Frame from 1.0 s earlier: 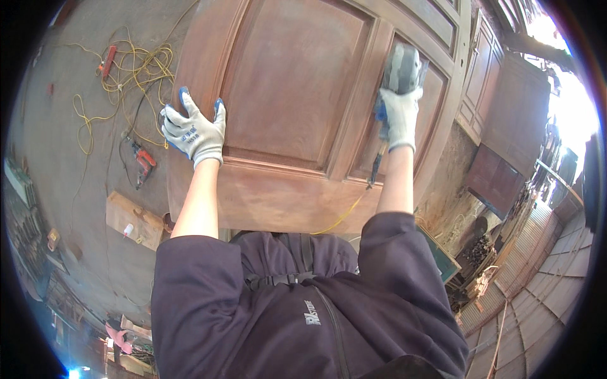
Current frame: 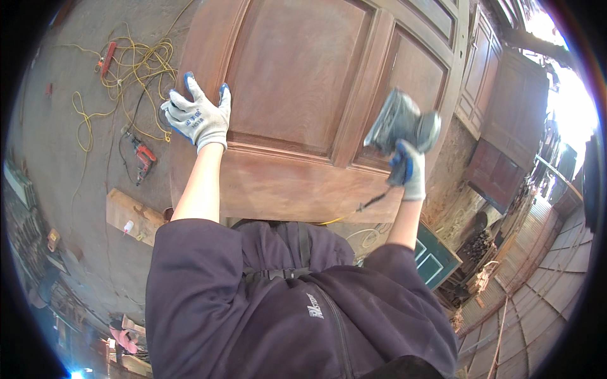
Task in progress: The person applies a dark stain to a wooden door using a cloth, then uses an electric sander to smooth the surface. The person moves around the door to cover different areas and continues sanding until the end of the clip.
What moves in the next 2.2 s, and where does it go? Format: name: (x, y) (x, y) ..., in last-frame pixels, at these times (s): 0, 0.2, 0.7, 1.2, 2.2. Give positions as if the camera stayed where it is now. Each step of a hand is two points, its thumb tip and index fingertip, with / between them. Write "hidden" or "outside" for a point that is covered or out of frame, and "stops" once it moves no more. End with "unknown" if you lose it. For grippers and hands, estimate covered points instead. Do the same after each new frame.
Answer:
gray electric sander: (402, 128) (412, 148) (412, 119) (341, 202) (247, 165)
left hand: (223, 88)/(190, 75) (224, 88)/(190, 75) (223, 82)/(187, 72) (221, 186)/(207, 169) (252, 251)/(251, 245)
right hand: (400, 141)/(400, 140) (410, 161)/(408, 161) (413, 133)/(411, 136) (348, 225)/(354, 204) (252, 178)/(265, 146)

